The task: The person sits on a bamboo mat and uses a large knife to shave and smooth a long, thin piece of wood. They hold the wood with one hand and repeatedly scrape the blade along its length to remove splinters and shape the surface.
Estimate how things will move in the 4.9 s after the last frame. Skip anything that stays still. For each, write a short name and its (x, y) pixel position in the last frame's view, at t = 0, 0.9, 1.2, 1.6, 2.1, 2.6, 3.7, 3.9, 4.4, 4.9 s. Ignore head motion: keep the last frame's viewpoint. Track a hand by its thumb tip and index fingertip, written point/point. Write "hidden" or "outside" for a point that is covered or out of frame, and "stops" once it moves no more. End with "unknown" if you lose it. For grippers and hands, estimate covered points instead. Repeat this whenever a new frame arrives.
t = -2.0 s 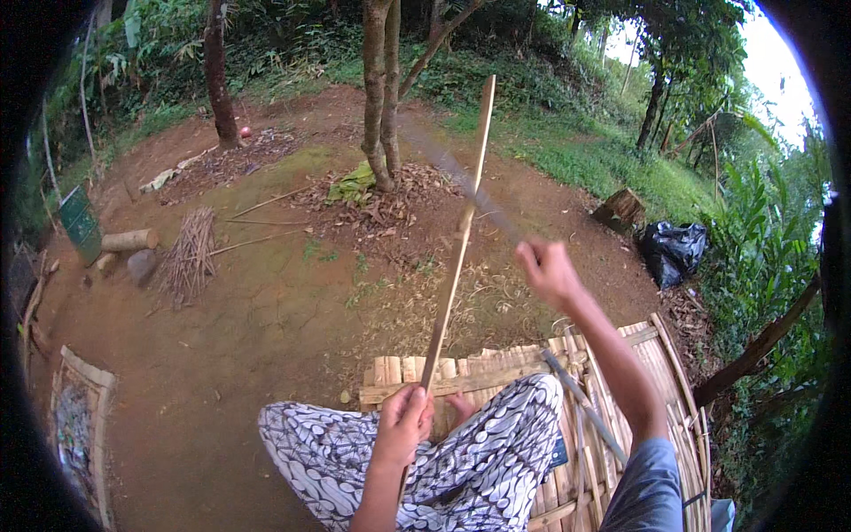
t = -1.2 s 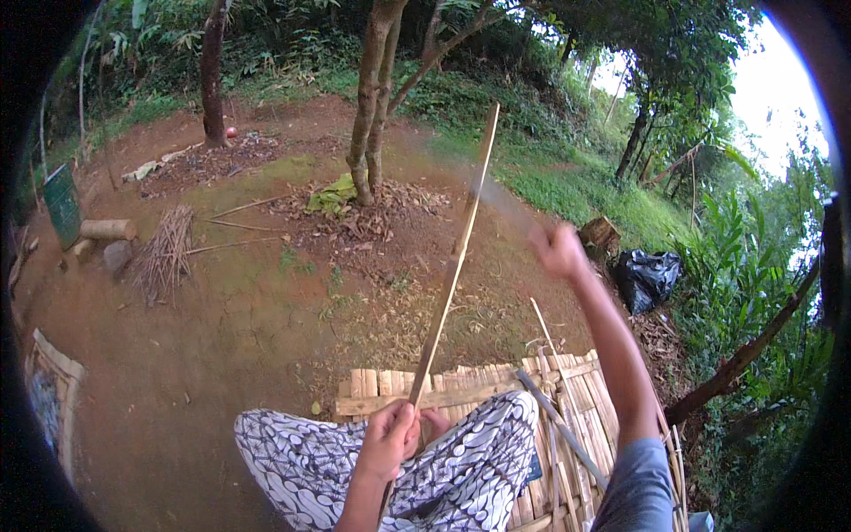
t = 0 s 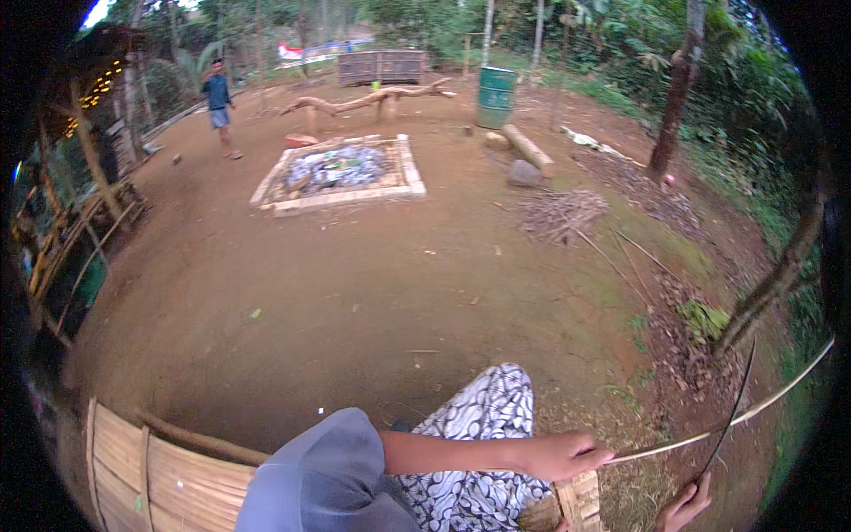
long thin bamboo strip: (705, 436) (419, 378) (421, 371) (414, 313) (483, 240) (452, 260) (466, 256) (480, 242) (580, 314) (580, 385)
machete with wooden handle: (730, 419) (708, 484) (687, 487) (666, 443) (662, 450) (633, 435) (607, 502) (612, 506) (618, 482) (574, 472)
left hand: (607, 455)/(577, 469) (503, 424)/(470, 413) (490, 434)/(469, 415) (491, 399)/(473, 376) (541, 341)/(526, 319) (512, 346)/(492, 347) (497, 352)/(502, 361) (484, 315)/(496, 331) (529, 379)/(537, 406) (511, 444)/(511, 465)
right hand: (697, 482)/(694, 478) (672, 507)/(657, 498) (642, 496)/(632, 503) (597, 491)/(613, 488) (591, 484)/(602, 485) (559, 477)/(568, 485) (551, 495)/(555, 502) (563, 503)/(567, 510) (557, 507)/(559, 516) (537, 501)/(541, 513)

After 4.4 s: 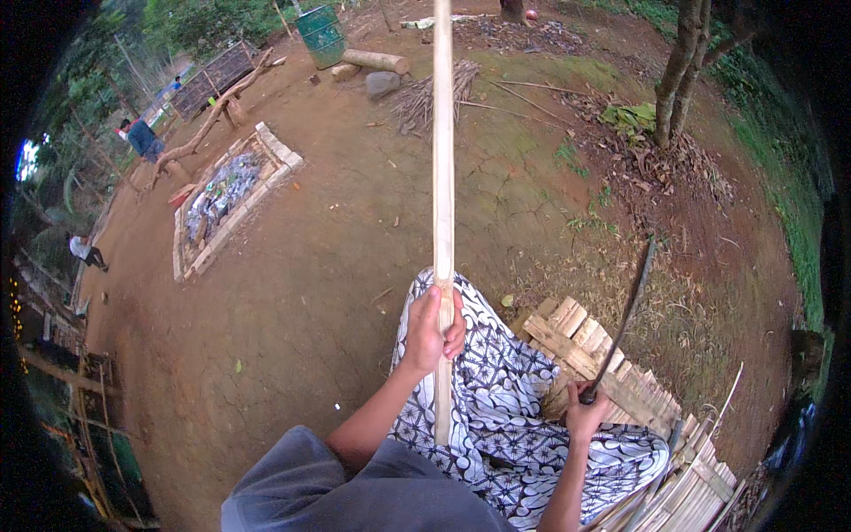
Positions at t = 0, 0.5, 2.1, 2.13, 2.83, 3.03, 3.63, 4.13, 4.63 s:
long thin bamboo strip: (443, 186) (507, 254) (573, 312) (558, 305) (573, 297) (583, 306) (557, 306) (557, 291) (545, 296)
machete with wooden handle: (622, 327) (564, 341) (496, 363) (494, 349) (496, 357) (487, 374) (535, 361) (540, 297) (469, 364)
left hand: (428, 286)/(459, 307) (467, 353)/(484, 372) (482, 394)/(481, 406) (482, 388)/(480, 401) (465, 385)/(455, 400) (461, 397)/(455, 406) (450, 418)/(449, 423) (463, 396)/(460, 402) (460, 377)/(451, 386)
right hand: (572, 383)/(580, 391) (542, 390)/(556, 399) (511, 394)/(542, 394) (516, 386)/(546, 389) (504, 395)/(529, 399) (501, 407)/(529, 402) (544, 412)/(558, 405) (542, 372)/(559, 383) (476, 398)/(496, 402)

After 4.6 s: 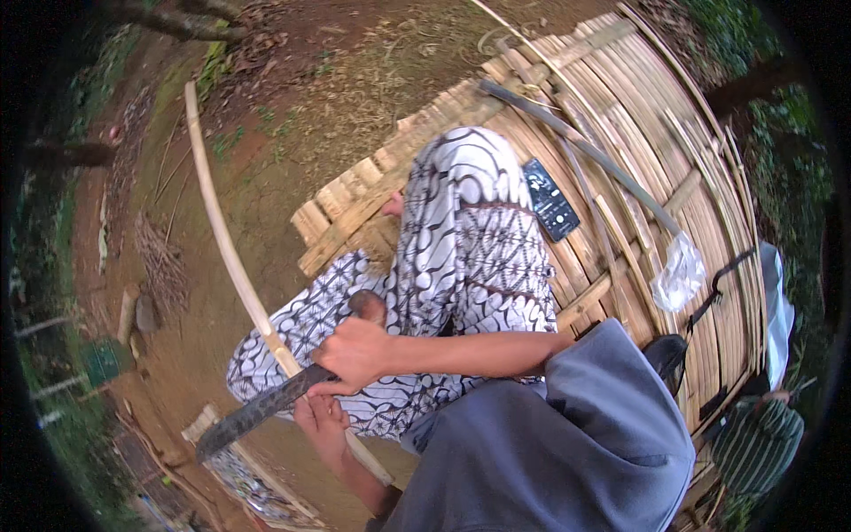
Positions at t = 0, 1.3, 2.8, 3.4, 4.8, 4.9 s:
long thin bamboo strip: (247, 295) (254, 298) (209, 491) (253, 460) (224, 448) (209, 442)
machete with wooden handle: (282, 396) (289, 361) (267, 208) (271, 195) (286, 222) (288, 235)
left hand: (310, 389)/(319, 398) (312, 363)/(313, 357) (207, 424)/(218, 417) (267, 357)/(263, 362) (263, 360)/(277, 357) (259, 358)/(273, 356)
right hand: (318, 393)/(342, 358) (311, 330)/(315, 298) (320, 250)/(338, 241) (313, 226)/(325, 239) (312, 240)/(319, 252) (315, 246)/(320, 258)

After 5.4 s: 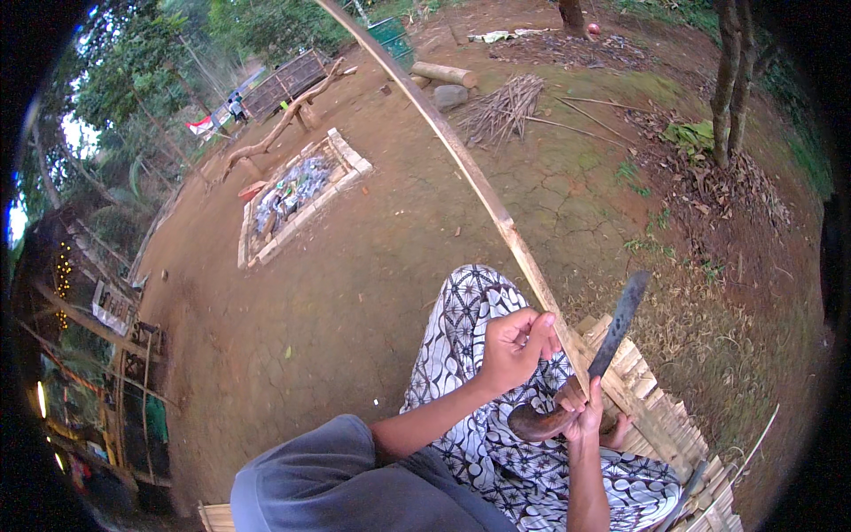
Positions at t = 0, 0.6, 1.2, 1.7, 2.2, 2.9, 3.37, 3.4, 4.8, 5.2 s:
long thin bamboo strip: (468, 166) (425, 175) (486, 169) (508, 230) (392, 306) (384, 307) (368, 283) (369, 279) (429, 220) (550, 353)
machete with wooden handle: (608, 348) (618, 350) (627, 356) (616, 355) (623, 360) (643, 361) (638, 357) (641, 357) (683, 326) (642, 318)
left hand: (548, 318)/(550, 339) (563, 354)/(561, 373) (566, 388)/(562, 372) (566, 316)/(577, 315) (512, 334)/(529, 326) (514, 341)/(521, 326) (505, 323)/(510, 307) (505, 322)/(509, 307) (435, 209)/(461, 216) (493, 401)/(515, 398)
right hand: (602, 376)/(585, 379) (619, 373)/(593, 361) (623, 372)/(604, 367) (599, 366)/(587, 363) (608, 363)/(604, 375) (632, 362)/(625, 378) (634, 361)/(626, 378) (636, 360)/(628, 378) (634, 361)/(640, 363) (624, 364)/(626, 380)

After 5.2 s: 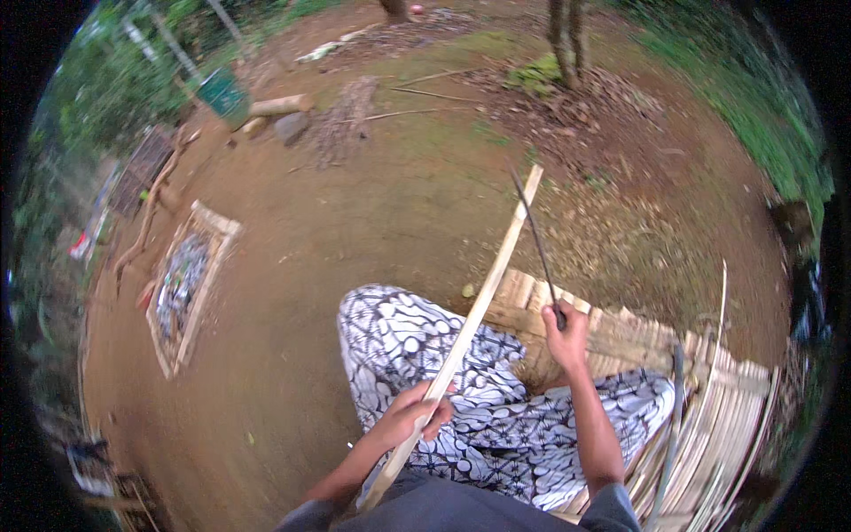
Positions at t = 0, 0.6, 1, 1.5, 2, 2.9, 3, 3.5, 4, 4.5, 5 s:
long thin bamboo strip: (465, 335) (496, 305) (483, 299) (466, 334) (465, 338) (461, 342) (457, 343) (460, 341) (461, 344) (471, 340) (473, 335)
machete with wooden handle: (541, 259) (585, 250) (584, 250) (449, 327) (451, 325) (507, 254) (497, 250) (472, 284) (442, 329) (423, 373) (438, 354)
left hand: (436, 404)/(456, 390) (458, 335)/(496, 334) (451, 331)/(478, 342) (443, 361)/(453, 386) (443, 361)/(453, 386) (443, 370)/(453, 393) (439, 363)/(453, 384) (439, 364)/(449, 388) (443, 367)/(451, 390) (449, 369)/(456, 390) (451, 364)/(456, 387)
right hand: (544, 308)/(554, 321) (557, 299)/(553, 315) (548, 306)/(547, 320) (498, 351)/(528, 342) (508, 346)/(527, 342) (534, 296)/(538, 309) (533, 304)/(538, 313) (516, 330)/(526, 331) (504, 350)/(523, 339) (482, 379)/(505, 362) (496, 362)/(519, 351)

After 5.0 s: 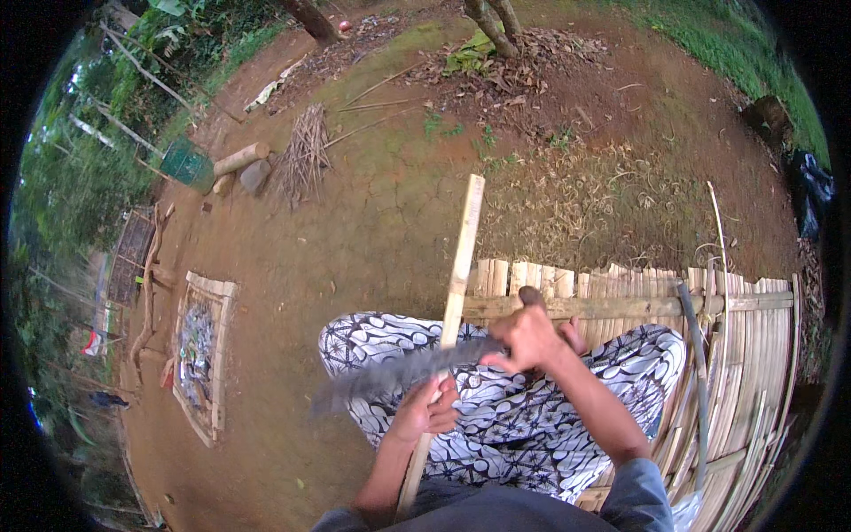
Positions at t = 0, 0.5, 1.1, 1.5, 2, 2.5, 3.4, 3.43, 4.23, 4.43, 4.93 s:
long thin bamboo strip: (448, 339) (450, 351) (432, 353) (442, 350) (448, 358) (438, 379) (427, 379) (427, 379) (430, 343) (425, 331) (433, 330)
machete with wooden handle: (423, 364) (431, 349) (427, 328) (419, 361) (452, 309) (439, 351) (427, 346) (426, 346) (460, 283) (442, 313) (436, 311)
left hand: (433, 373)/(444, 394) (435, 380)/(450, 397) (420, 374)/(441, 390) (430, 379)/(451, 396) (436, 386)/(449, 407) (429, 399)/(440, 422) (415, 407)/(434, 427) (415, 406)/(434, 426) (421, 379)/(436, 397) (418, 363)/(431, 383) (425, 359)/(439, 379)
right hand: (482, 359)/(506, 341) (490, 352)/(507, 327) (483, 344)/(496, 330) (474, 370)/(493, 350) (489, 338)/(506, 323) (493, 361)/(515, 338) (488, 366)/(529, 339) (487, 365)/(528, 339) (499, 314)/(521, 307) (497, 325)/(516, 313) (494, 327)/(510, 314)

